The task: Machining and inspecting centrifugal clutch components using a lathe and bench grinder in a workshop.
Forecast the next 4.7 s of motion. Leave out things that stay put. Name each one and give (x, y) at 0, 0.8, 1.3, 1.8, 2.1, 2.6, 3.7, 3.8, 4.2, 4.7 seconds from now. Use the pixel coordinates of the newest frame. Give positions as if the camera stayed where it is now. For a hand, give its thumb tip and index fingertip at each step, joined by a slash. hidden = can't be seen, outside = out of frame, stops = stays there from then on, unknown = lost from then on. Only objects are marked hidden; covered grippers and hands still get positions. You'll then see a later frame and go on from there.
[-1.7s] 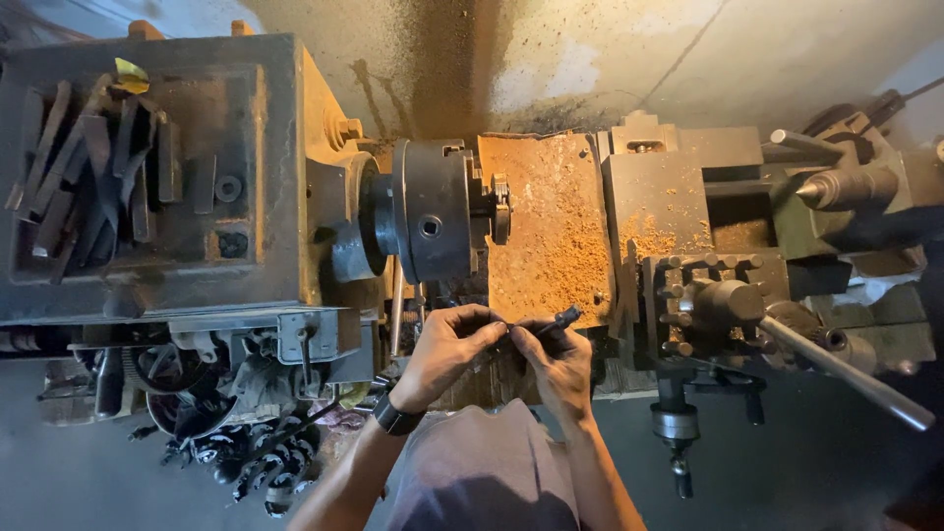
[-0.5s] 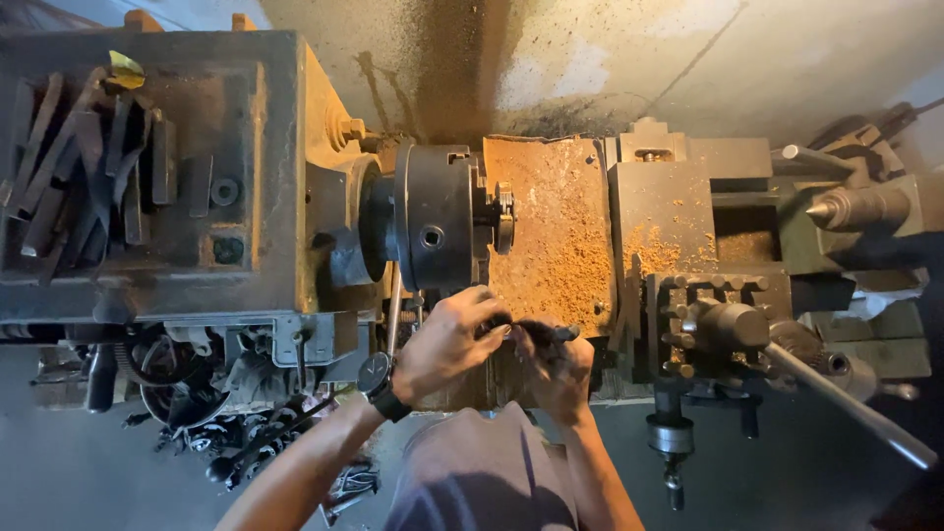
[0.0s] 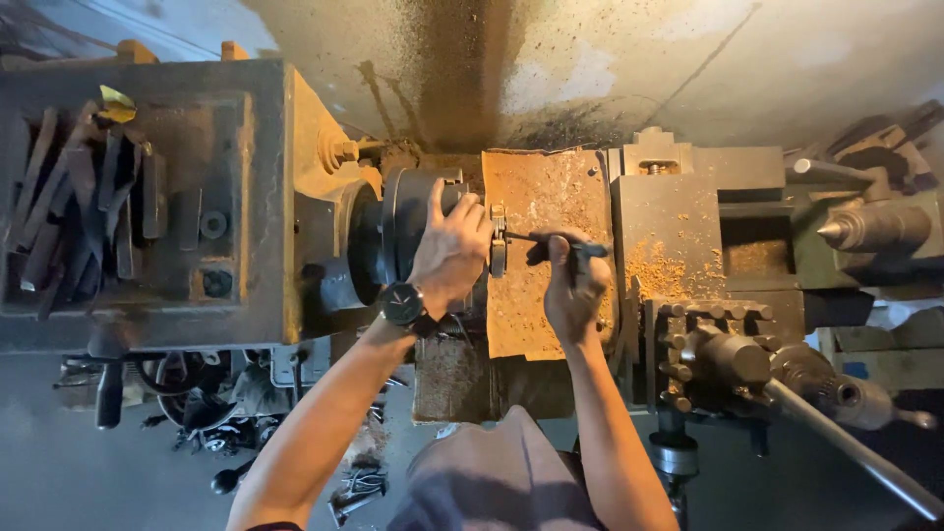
dark slender metal hand tool: (558, 240) (515, 185) (518, 170) (517, 170) (534, 184) (485, 301) (481, 348) (471, 345) (447, 367) (445, 366)
left hand: (484, 240)/(485, 228) (475, 237)/(476, 241) (477, 234)/(480, 240) (479, 234)/(478, 242) (479, 234)/(482, 238) (393, 189)/(378, 206) (305, 372)/(293, 367) (231, 342)/(218, 335) (198, 286)/(198, 277) (200, 279)/(194, 268)
right hand: (557, 239)/(541, 236) (504, 192)/(518, 210) (510, 179)/(519, 200) (511, 178)/(516, 198) (518, 194)/(520, 206) (466, 297)/(462, 311) (474, 353)/(465, 346) (460, 354)/(449, 348) (436, 367)/(427, 362) (437, 365)/(431, 361)

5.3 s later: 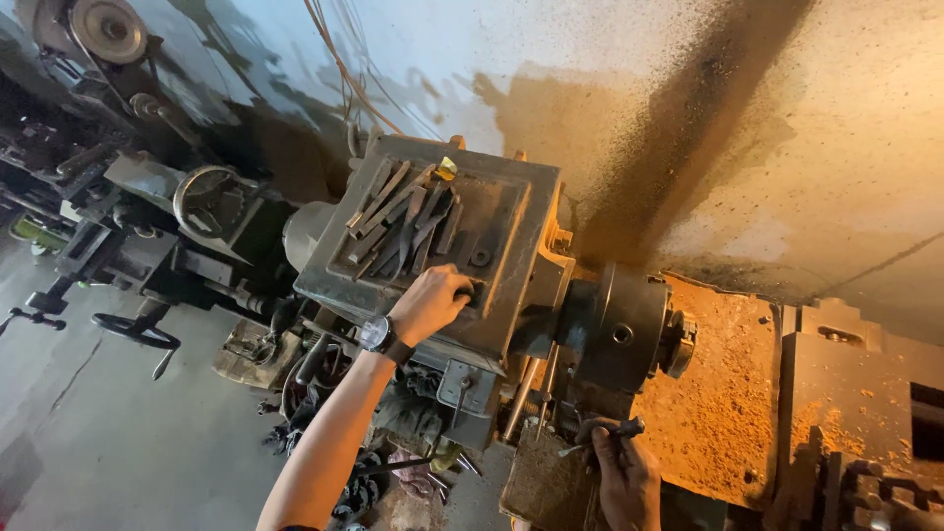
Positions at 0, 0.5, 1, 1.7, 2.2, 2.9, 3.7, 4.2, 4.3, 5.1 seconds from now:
dark slender metal hand tool: (608, 434) (620, 436) (705, 493) (699, 484) (696, 484) (704, 457) (729, 340) (711, 297) (711, 298) (713, 289)
left hand: (467, 298)/(469, 288) (571, 419)/(574, 406) (654, 464)/(658, 465) (650, 461)/(656, 467) (652, 466)/(656, 460) (663, 446)/(674, 429) (661, 332)/(663, 329) (658, 334)/(655, 337) (659, 333)/(656, 337) (655, 327)/(660, 330)
right hand: (600, 431)/(592, 426) (601, 448)/(602, 429) (674, 487)/(673, 481) (668, 476)/(670, 469) (667, 477)/(665, 468) (683, 450)/(691, 439) (727, 330)/(719, 328) (704, 296)/(703, 312) (704, 296)/(702, 316) (708, 288)/(704, 310)

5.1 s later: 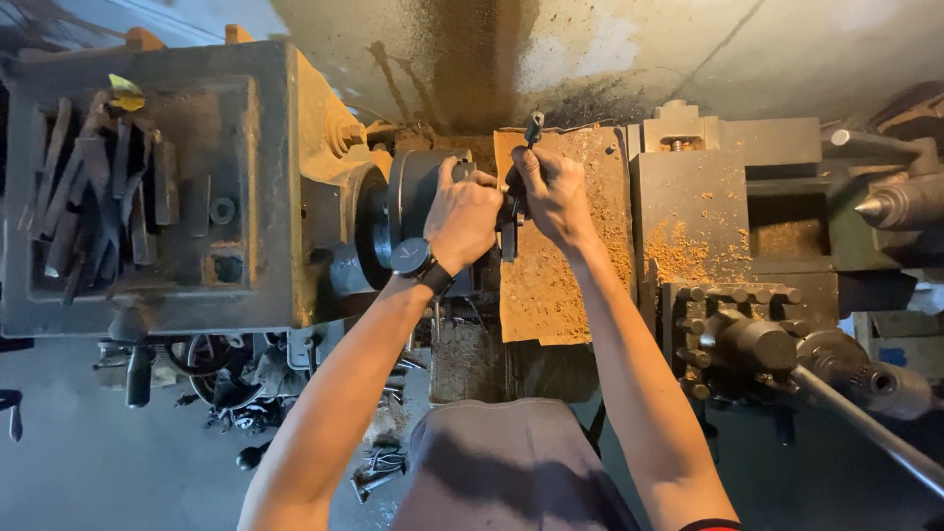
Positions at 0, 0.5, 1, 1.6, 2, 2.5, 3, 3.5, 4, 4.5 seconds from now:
dark slender metal hand tool: (529, 148) (527, 145) (561, 140) (193, 172) stops
dark dirty rag: (274, 369) (274, 369) (274, 369) (274, 369) (274, 369) (286, 348) (150, 527) outside outside outside
left hand: (485, 212)/(492, 212) (488, 192)/(494, 197) (475, 219)/(467, 208) (364, 439)/(363, 434) (353, 442)/(352, 438) (304, 357)/(288, 341) (150, 506)/(153, 503) outside outside outside/(226, 527)
right hand: (522, 150)/(529, 175) (523, 145)/(527, 172) (552, 127)/(546, 126) (229, 192)/(183, 173) (238, 306)/(211, 290) (448, 432)/(441, 423) (478, 475)/(471, 464) (391, 486)/(365, 494) outside/(285, 517) outside/(185, 494)

